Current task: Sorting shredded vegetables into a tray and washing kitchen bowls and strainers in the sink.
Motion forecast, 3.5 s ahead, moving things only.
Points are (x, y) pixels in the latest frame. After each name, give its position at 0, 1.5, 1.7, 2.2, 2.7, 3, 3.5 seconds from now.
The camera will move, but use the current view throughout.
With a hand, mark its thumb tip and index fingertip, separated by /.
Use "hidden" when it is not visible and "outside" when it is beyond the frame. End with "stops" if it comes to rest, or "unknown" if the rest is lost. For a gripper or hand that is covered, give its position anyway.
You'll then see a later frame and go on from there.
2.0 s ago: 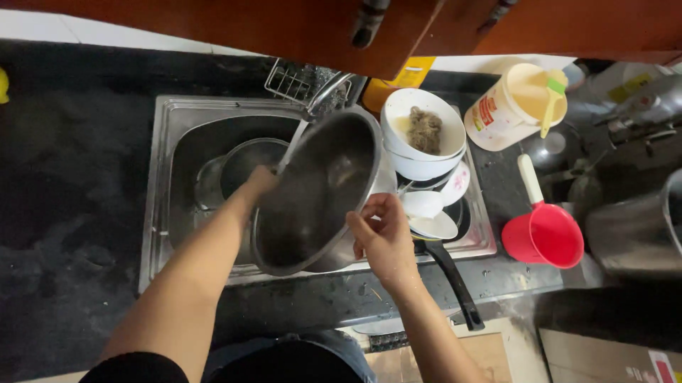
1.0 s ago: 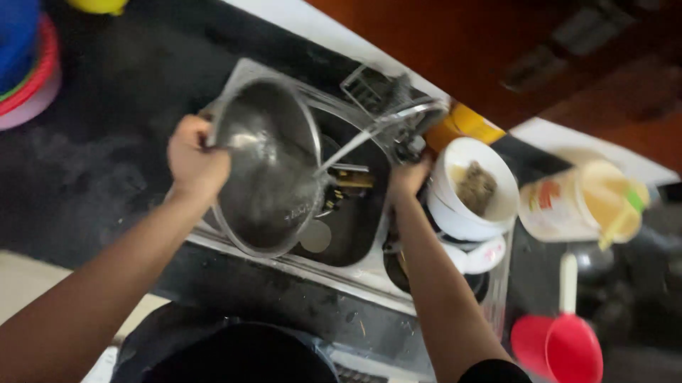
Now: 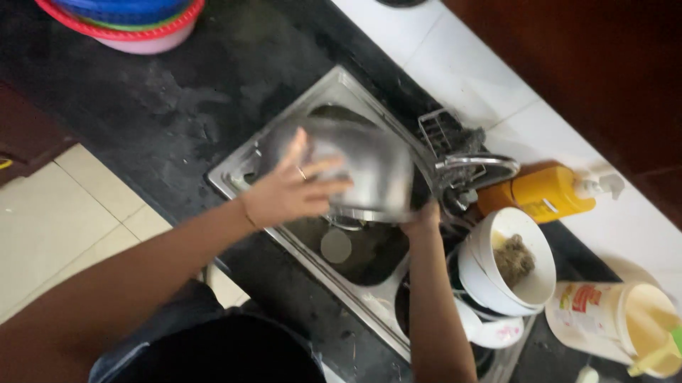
large stainless steel bowl: (339, 170) (216, 58) (244, 72) (224, 58) (17, 6) outside outside
blue plastic colander: (119, 10) outside outside (102, 55) outside outside outside
green plastic strainer: (128, 26) (128, 26) (128, 26) (128, 26) (128, 26) (128, 26) (178, 36)
red-rimmed pink basin: (133, 36) (133, 36) (133, 36) (133, 36) (133, 36) (133, 36) (178, 32)
left hand: (331, 190)/(321, 202) outside outside (93, 102)/(122, 89) outside outside outside
right hand: (434, 195)/(425, 200) (182, 141)/(176, 119) (207, 152)/(211, 133) (180, 180)/(169, 143) (41, 75)/(37, 19) (139, 17)/(169, 41) (182, 54)/(201, 69)

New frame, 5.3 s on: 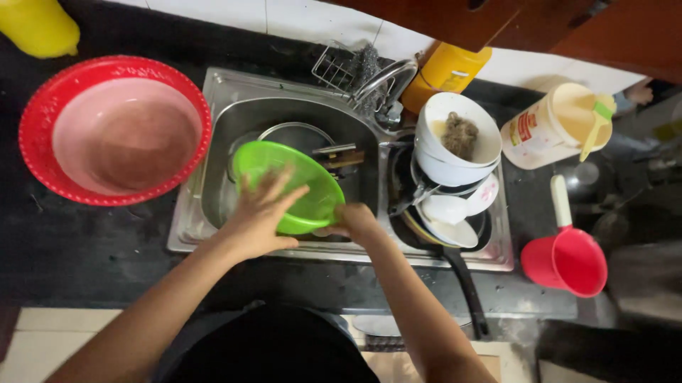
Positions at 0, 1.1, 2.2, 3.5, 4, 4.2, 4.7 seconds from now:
green plastic strainer: (288, 187) (312, 156) (322, 166) (298, 154) (316, 162) (308, 167) (276, 169)
left hand: (296, 243)/(309, 183) (337, 124)/(322, 126) (288, 137)/(292, 136) (290, 129)/(280, 143) (317, 163)/(271, 143) (277, 167)/(268, 147) (246, 189)/(237, 170)
right hand: (324, 233)/(340, 220) (381, 145)/(384, 136) (299, 125)/(297, 118) (343, 125)/(334, 130) (354, 115)/(328, 120) (350, 125)/(332, 129) (401, 118)/(403, 110)

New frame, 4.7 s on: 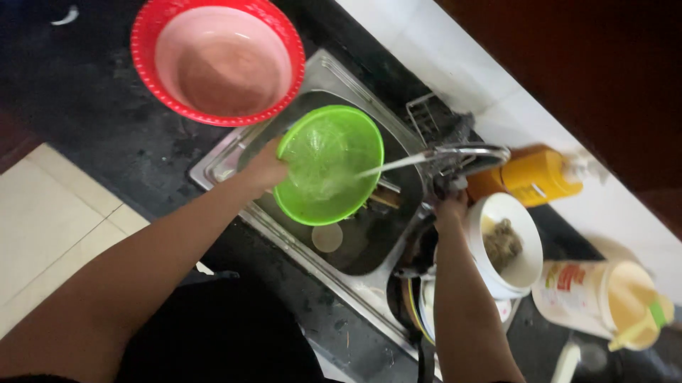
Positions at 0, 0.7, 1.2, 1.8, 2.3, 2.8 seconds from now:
green plastic strainer: (328, 165) (315, 190) (333, 144) (281, 166) (93, 21) outside
left hand: (288, 165)/(292, 144) (268, 235)/(270, 182) (217, 204)/(217, 174) (193, 177)/(191, 160) (30, 73)/(76, 78) outside
right hand: (456, 192)/(462, 185) (360, 163)/(363, 170) (335, 167)/(337, 171) (293, 154)/(300, 166) (106, 124)/(85, 102) (163, 133)/(171, 92)

